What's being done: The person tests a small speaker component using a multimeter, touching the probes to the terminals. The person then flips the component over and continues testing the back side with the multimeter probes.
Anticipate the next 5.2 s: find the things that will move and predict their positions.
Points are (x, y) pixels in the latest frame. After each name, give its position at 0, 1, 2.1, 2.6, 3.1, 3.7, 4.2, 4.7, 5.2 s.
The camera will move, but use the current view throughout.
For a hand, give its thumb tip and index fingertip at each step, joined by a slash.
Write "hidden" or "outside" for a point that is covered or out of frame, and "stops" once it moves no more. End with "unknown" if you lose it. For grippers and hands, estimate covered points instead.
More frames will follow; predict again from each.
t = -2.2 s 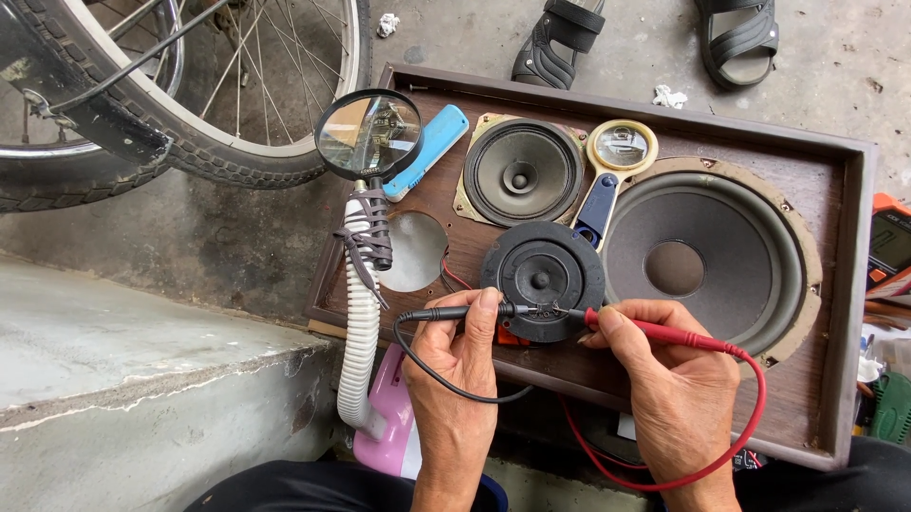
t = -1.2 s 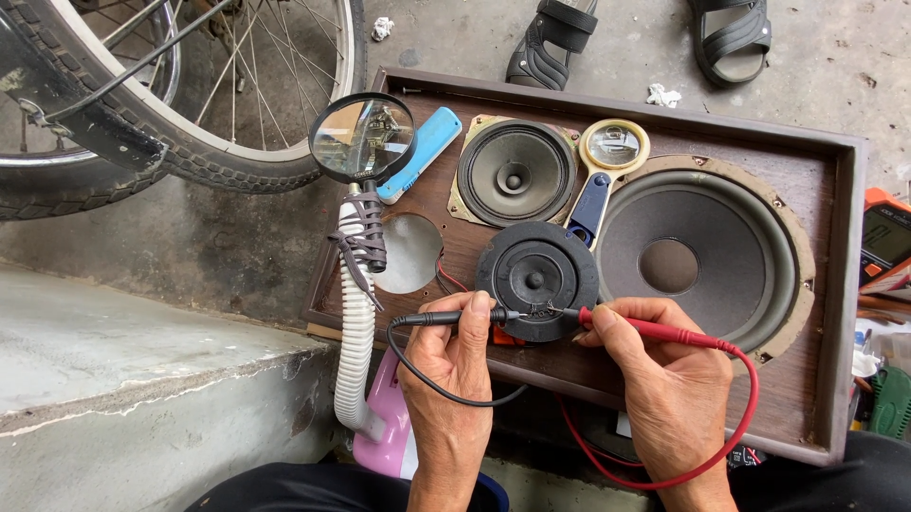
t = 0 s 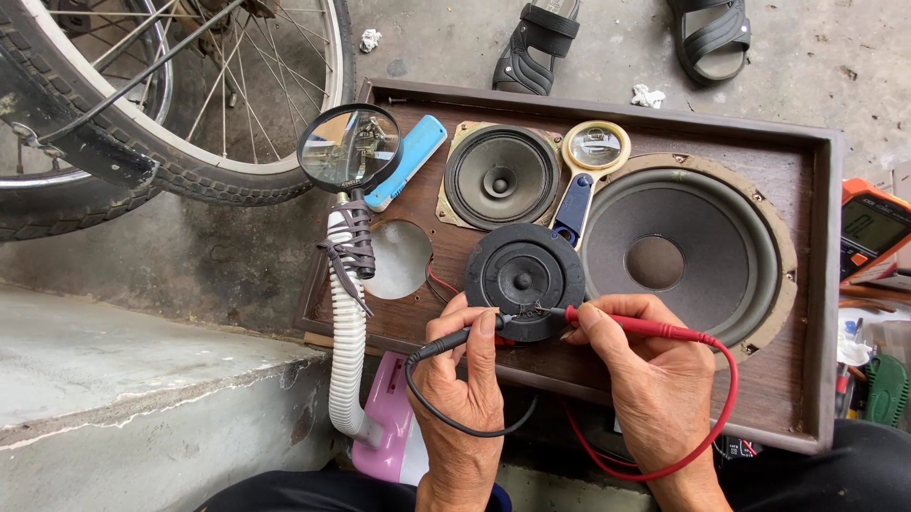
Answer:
red multimeter probe: (626, 323) (625, 324) (647, 331) (660, 343) (685, 358) (723, 426) (700, 496) (720, 325) (630, 305)
black multimeter probe: (458, 337) (462, 344) (447, 308) hidden hidden hidden hidden hidden hidden
left hand: (481, 324)/(486, 320) (500, 320)/(498, 318) (479, 288)/(477, 301) unknown
right hand: (585, 309)/(581, 318) (588, 308)/(578, 317) (613, 321)/(612, 337) (618, 336)/(620, 353) (635, 350)/(633, 364) (660, 400)/(664, 370) outside/(642, 473) (728, 361)/(727, 231) (607, 320)/(589, 306)

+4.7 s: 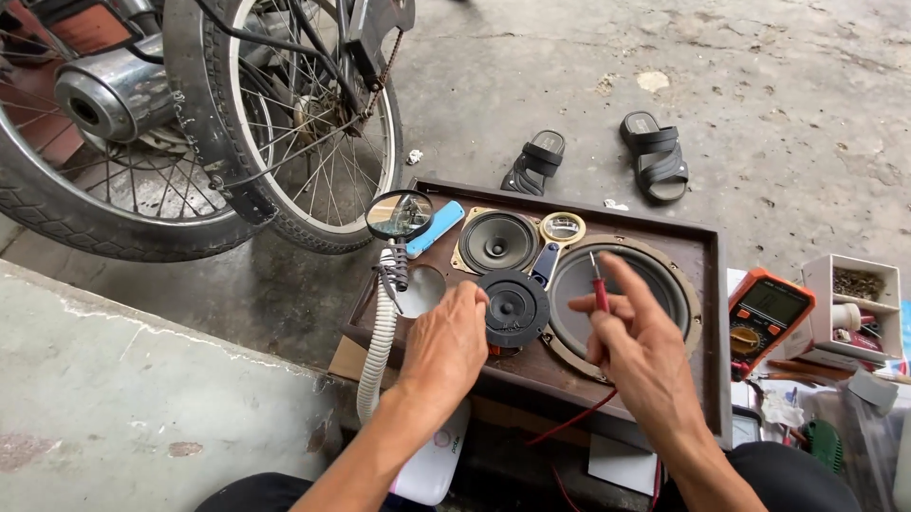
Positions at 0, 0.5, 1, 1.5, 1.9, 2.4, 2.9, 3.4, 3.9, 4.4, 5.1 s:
red multimeter probe: (602, 302) (570, 314) stops
left hand: (479, 307)/(485, 307) (478, 284)/(478, 280) (482, 288)/(481, 289) (480, 292)/(474, 292) (483, 296)/(474, 291) (487, 295)/(481, 291) stops
right hand: (604, 317)/(604, 253) (555, 321)/(546, 316) (552, 315)/(546, 306) (552, 308)/(544, 300) (553, 307)/(544, 299) (552, 310)/(544, 302) stops

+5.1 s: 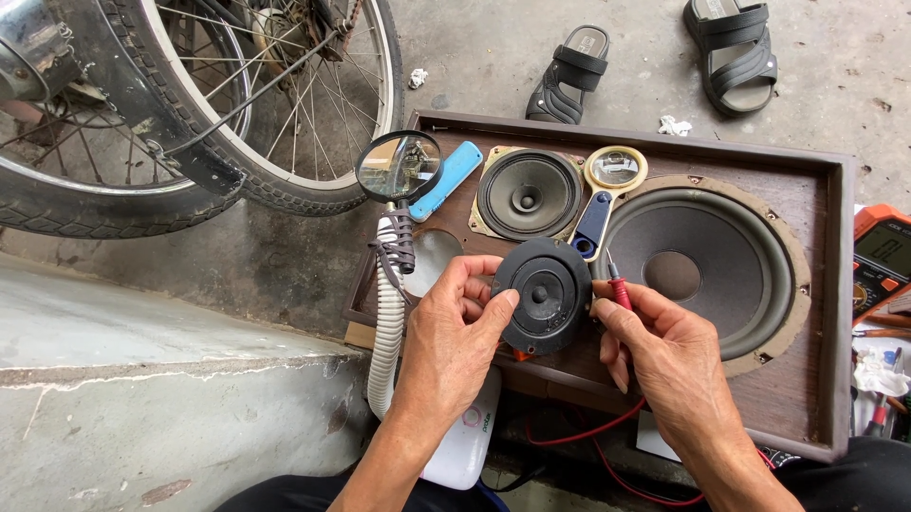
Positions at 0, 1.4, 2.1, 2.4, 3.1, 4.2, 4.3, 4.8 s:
left hand: (512, 295)/(508, 274) (494, 286)/(499, 265) (491, 286)/(498, 265) (491, 286)/(500, 265) (509, 306)/(495, 271) (512, 303)/(502, 273) (514, 303)/(503, 273) (509, 312)/(499, 271)
right hand: (598, 301)/(583, 289) (596, 304)/(580, 290) (597, 303)/(581, 289) (596, 304)/(580, 289) (597, 303)/(581, 289) (596, 304)/(587, 286) (588, 303)/(582, 290) (574, 307)/(585, 303)

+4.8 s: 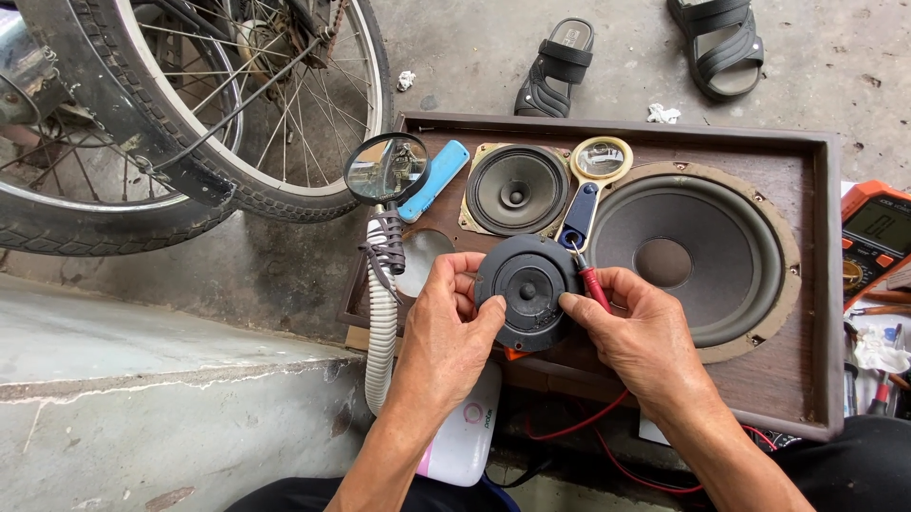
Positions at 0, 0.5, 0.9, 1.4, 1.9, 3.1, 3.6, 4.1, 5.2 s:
left hand: (496, 306)/(486, 267) (494, 304)/(484, 267) (494, 303)/(485, 266) (493, 300)/(486, 264) (490, 299)/(484, 265) (478, 291)/(472, 256) stops
right hand: (563, 298)/(574, 294) (563, 297)/(571, 296) (562, 300)/(565, 290) (564, 307)/(571, 300) (560, 304)/(571, 304) (566, 305)/(564, 273) stops

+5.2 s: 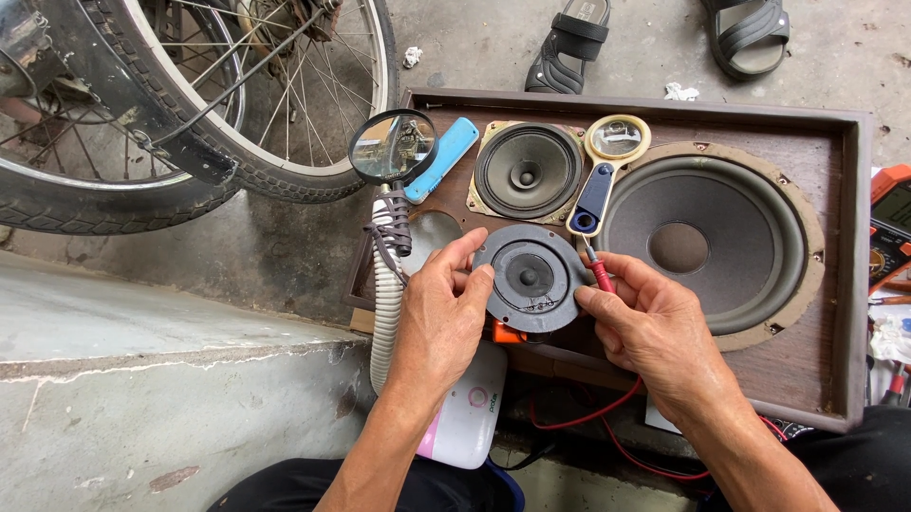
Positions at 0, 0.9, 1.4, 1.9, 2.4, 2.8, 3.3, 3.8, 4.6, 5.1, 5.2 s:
small round black tweeter speaker: (528, 277) (528, 278) (526, 277) (528, 277) (535, 273) (536, 279) (536, 287) (563, 268) (496, 264) (494, 270) (485, 270)
red multimeter probe: (601, 274) (601, 275) (600, 276) (601, 276) (610, 273) (610, 276) (598, 395) (577, 402) (551, 411) (563, 409) (580, 401)
left hand: (483, 273)/(481, 233) (485, 272)/(481, 233) (484, 274)/(481, 235) (471, 265)/(486, 231) (469, 263)/(485, 232) (470, 261)/(484, 233) (481, 252)/(487, 221) (604, 318)/(554, 208) (533, 292)/(469, 201) (522, 292)/(465, 223) (520, 294)/(460, 233)
right hand: (579, 291)/(579, 255) (578, 292)/(578, 256) (578, 293)/(578, 256) (581, 293)/(575, 264) (589, 286)/(582, 259) (593, 287)/(587, 261) (581, 413)/(566, 397) (564, 403)/(562, 394) (555, 430)/(556, 423) (556, 426)/(538, 423) (568, 411)/(550, 409)

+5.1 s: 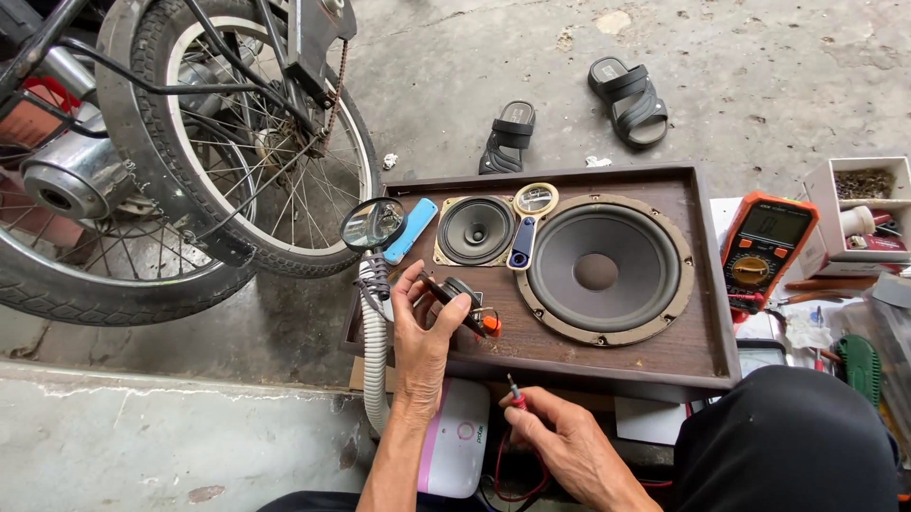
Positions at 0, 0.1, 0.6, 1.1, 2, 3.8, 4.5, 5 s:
small round black tweeter speaker: (455, 303) (449, 304) (469, 350) (476, 344) (477, 315) stops
red multimeter probe: (517, 400) (528, 390) (525, 342) (534, 323) (560, 300) hidden outside (634, 473)
black multimeter probe: hidden hidden hidden hidden hidden hidden (604, 458) (437, 419)
left hand: (462, 300)/(424, 264) (461, 302)/(421, 271) (497, 358)/(445, 355) (498, 376)/(448, 344) (487, 330)/(443, 284) outside/(565, 504) (566, 511)/(542, 454) (426, 436)/(428, 413)
right hand: (511, 413)/(500, 415) (519, 399)/(507, 402) (510, 346)/(492, 353) (525, 334)/(511, 332) (561, 311)/(557, 258) unknown

